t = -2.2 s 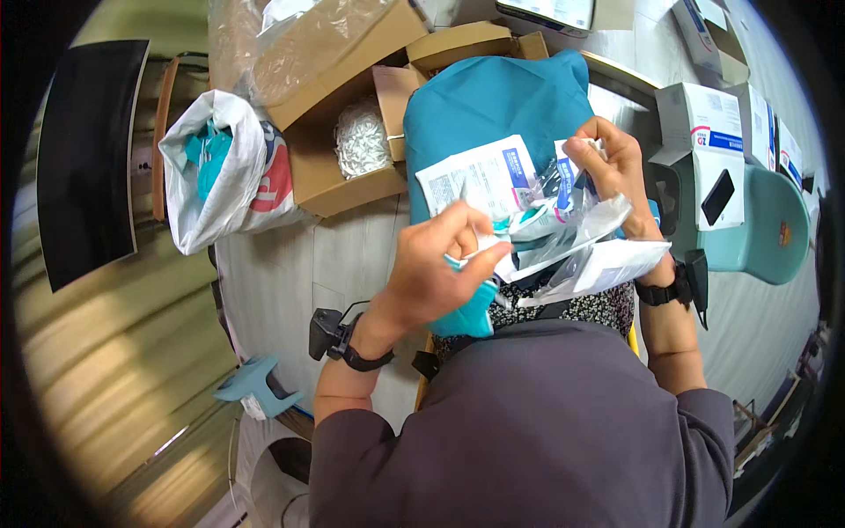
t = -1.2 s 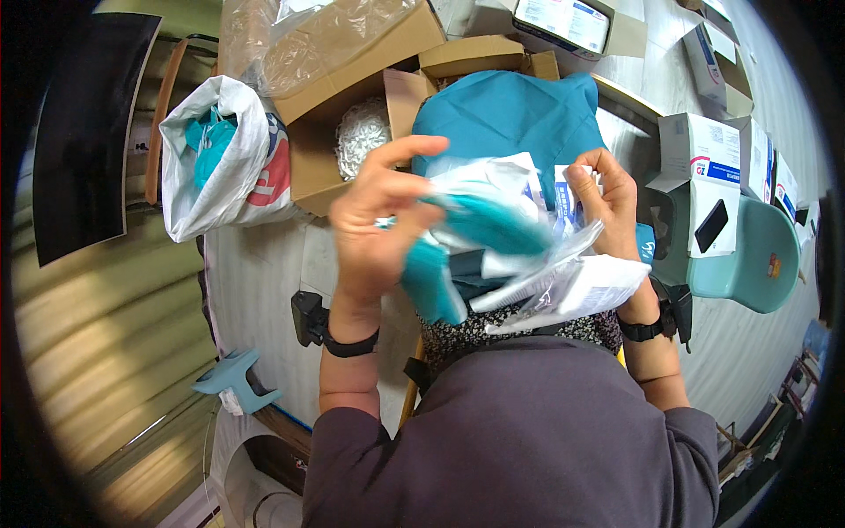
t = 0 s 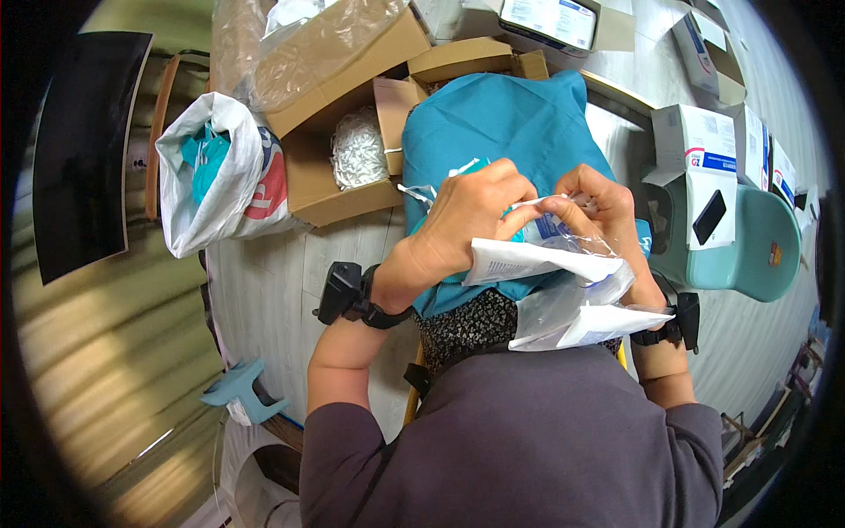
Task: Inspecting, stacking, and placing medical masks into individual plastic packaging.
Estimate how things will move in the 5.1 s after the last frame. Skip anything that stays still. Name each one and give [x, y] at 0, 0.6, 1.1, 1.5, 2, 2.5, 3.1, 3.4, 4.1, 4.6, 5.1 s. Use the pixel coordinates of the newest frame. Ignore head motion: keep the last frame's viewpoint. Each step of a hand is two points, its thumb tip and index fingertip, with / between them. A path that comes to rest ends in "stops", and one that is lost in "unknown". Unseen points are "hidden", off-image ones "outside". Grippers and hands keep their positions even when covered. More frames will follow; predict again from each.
bunch of white plastic mask wrappers: [570, 293] [639, 262] [619, 310] [561, 318] [615, 245] [692, 144] [532, 106] [463, 87] [425, 78] [326, 1] hidden
white printed mask pouch: [544, 227] [567, 260] [533, 251] [514, 255] [586, 194] hidden hidden hidden hidden hidden hidden
bunch of teal masks: [462, 257] [495, 340] [439, 297] [436, 277] [424, 192] [536, 215] [522, 222] stops
left hand: [528, 210]/[522, 203] [507, 312]/[501, 308] [446, 239]/[452, 214] [497, 223]/[492, 203] [318, 208]/[320, 200] [554, 181]/[524, 175] [500, 108]/[496, 102] [405, 56]/[440, 39] [385, 106]/[398, 81] [317, 12]/[309, 10] [414, 84]/[420, 81]
right hand: [542, 206]/[558, 206] [623, 144]/[628, 159] [641, 188]/[655, 195] [554, 235]/[591, 217] [619, 155]/[632, 159] [631, 131]/[636, 111] [540, 96]/[513, 85] [545, 51]/[502, 59] [480, 115]/[492, 86] [518, 112]/[525, 91] [562, 161]/[559, 157]

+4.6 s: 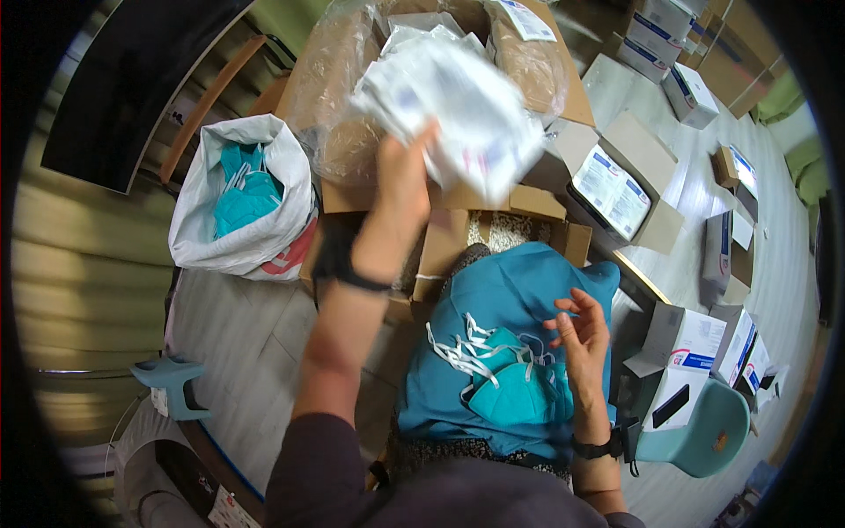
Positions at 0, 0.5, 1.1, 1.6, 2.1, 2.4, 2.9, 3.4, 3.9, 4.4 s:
teal folded mask with white straps: [512, 397] [512, 397] [513, 406] [563, 410] [599, 413] [596, 444] [569, 422] [567, 433] [571, 481] [545, 468]
left hand: [437, 122]/[425, 107] [488, 250]/[494, 247] [503, 381]/[501, 378] [536, 438]/[542, 354] [515, 420]/[508, 417] [388, 387]/[402, 417] [559, 418]/[556, 431] [538, 473]/[521, 477] [525, 451]/[501, 471] [519, 410]/[540, 418]
right hand: [561, 314]/[573, 292] [574, 359]/[573, 353] [556, 389]/[570, 367] [584, 392]/[583, 384] [625, 379]/[621, 372] [629, 390]/[625, 380] [606, 393]/[618, 366] [579, 455]/[608, 466] [656, 439]/[662, 462] [569, 450]/[583, 460]

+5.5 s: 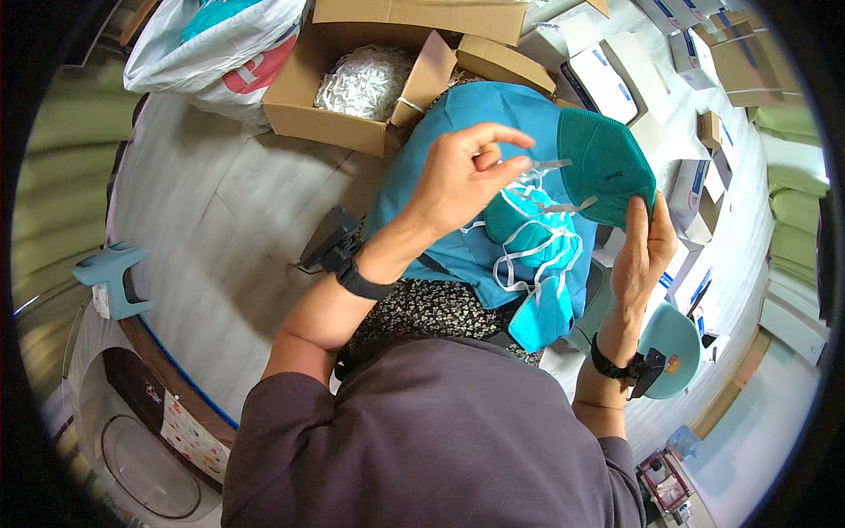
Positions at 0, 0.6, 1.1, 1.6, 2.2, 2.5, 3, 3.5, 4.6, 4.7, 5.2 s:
teal folded mask with white straps: [605, 166] [616, 158] [619, 156] [600, 176] [567, 209] [570, 269] [589, 275] [548, 253] stops
teal folded mask with white straps: [526, 224] [526, 224] [526, 224] [526, 224] [526, 224] [526, 224] [526, 224] [526, 224] [610, 179] [616, 181] [625, 176]
left hand: [524, 165]/[527, 149] [568, 207]/[562, 197] [564, 235]/[560, 239] [511, 134]/[519, 183] [558, 226]/[528, 256] [524, 282]/[485, 305] [516, 292]/[514, 326] [487, 202]/[475, 237] [567, 137]/[562, 147] [565, 156]/[559, 150] [576, 220]/[559, 210]
right hand: [636, 197]/[628, 182] [655, 190]/[642, 167] [650, 185]/[635, 164] [612, 192]/[602, 184] [573, 226]/[592, 240] [643, 271]/[654, 289] [559, 406]/[574, 387] [553, 203]/[568, 201] [616, 194]/[612, 179] [628, 197]/[622, 179] [644, 184]/[630, 174]

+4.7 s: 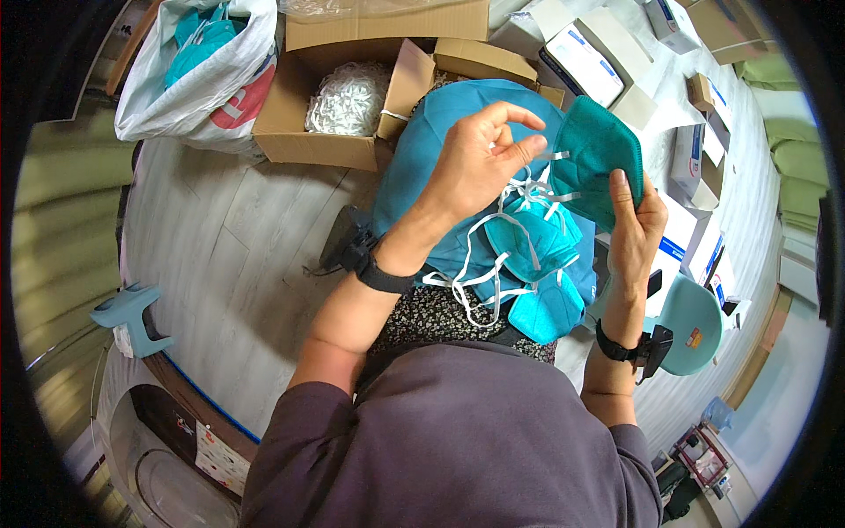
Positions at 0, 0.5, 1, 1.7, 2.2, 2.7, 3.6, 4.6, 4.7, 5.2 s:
teal folded mask with white straps: [597, 161] [607, 154] [650, 169] [577, 169] [563, 196] [603, 260] [548, 277] stops
teal folded mask with white straps: hidden hidden [554, 213] [554, 213] [554, 213] [554, 213] [554, 213] [618, 225] [617, 233] [626, 229]
left hand: [543, 144]/[538, 138] [566, 206]/[548, 199] [424, 156]/[443, 189] [531, 194]/[527, 226] [555, 251]/[535, 277] [516, 285]/[490, 309] [555, 225]/[564, 250] [533, 238]/[544, 234] [550, 208]/[556, 193] [567, 203]/[569, 198]
right hand: [616, 175]/[609, 158] [631, 159]/[616, 151] [662, 176]/[649, 168] [533, 204]/[526, 181] [554, 247]/[578, 261] [677, 250]/[691, 283] [583, 228]/[593, 241] [628, 191]/[637, 166] [631, 192]/[636, 170] [645, 181]/[647, 161]

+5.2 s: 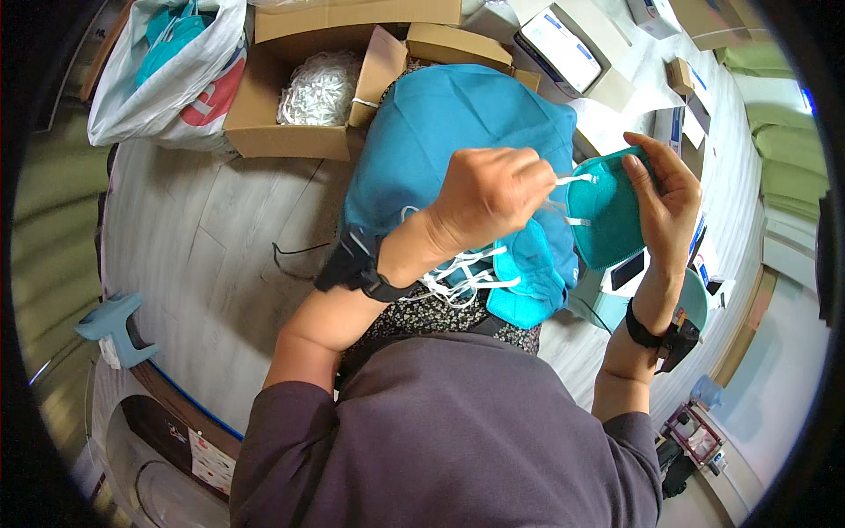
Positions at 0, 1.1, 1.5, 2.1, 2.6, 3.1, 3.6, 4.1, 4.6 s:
teal folded mask with white straps: [609, 209] [622, 224] [606, 213] [552, 232] [566, 217] [509, 208] [534, 187] [528, 179] [526, 193]
left hand: [545, 184]/[547, 178] [349, 104]/[359, 150] [399, 92]/[474, 94] [534, 189]/[533, 204] [517, 269]/[492, 291] [484, 224]/[478, 245] [478, 156]/[491, 174] [438, 24]/[448, 40] [496, 165]/[485, 159]
right hand: [626, 159]/[627, 140] [626, 170]/[619, 152] [599, 166]/[592, 153] [537, 181]/[527, 186] [595, 222]/[617, 251] [545, 225]/[579, 245] [592, 161]/[594, 196] [536, 186]/[541, 220] [571, 183]/[564, 216]

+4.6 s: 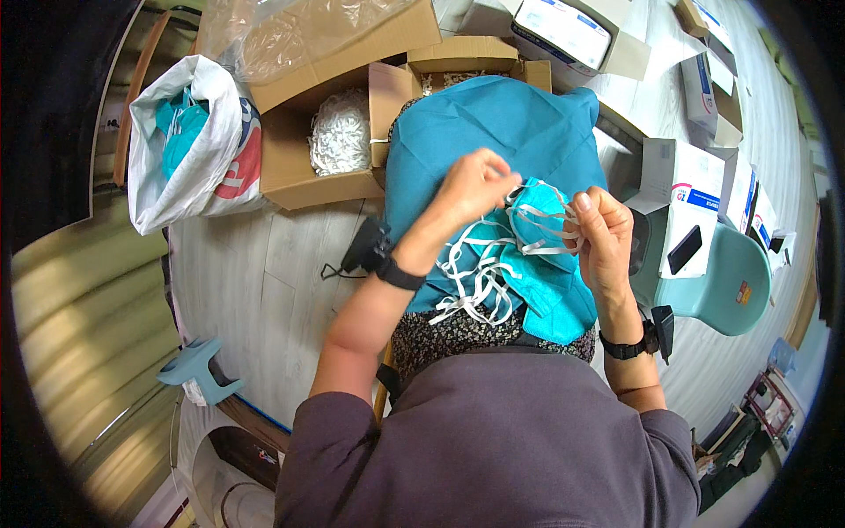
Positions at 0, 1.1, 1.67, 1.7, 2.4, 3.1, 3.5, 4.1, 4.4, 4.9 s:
teal folded mask with white straps: [539, 216] [462, 154] [504, 163] [505, 170] [503, 168] [480, 164] [461, 159] [524, 197] [513, 159] [486, 172]
left hand: [517, 179]/[506, 174] [422, 127]/[405, 105] [497, 185]/[481, 176] [492, 184]/[478, 179] [504, 184]/[496, 185] [467, 195]/[477, 193] [494, 198]/[483, 187] [452, 202]/[484, 203] [504, 214]/[484, 185] [481, 204]/[480, 207]
right hand: [583, 196]/[584, 231] [499, 275]/[506, 259] [507, 216]/[522, 213] [508, 219]/[524, 215] [521, 199]/[522, 197] [540, 173]/[543, 167] [510, 210]/[511, 198] [527, 179]/[532, 116] [528, 155]/[519, 152] [511, 160]/[526, 159]

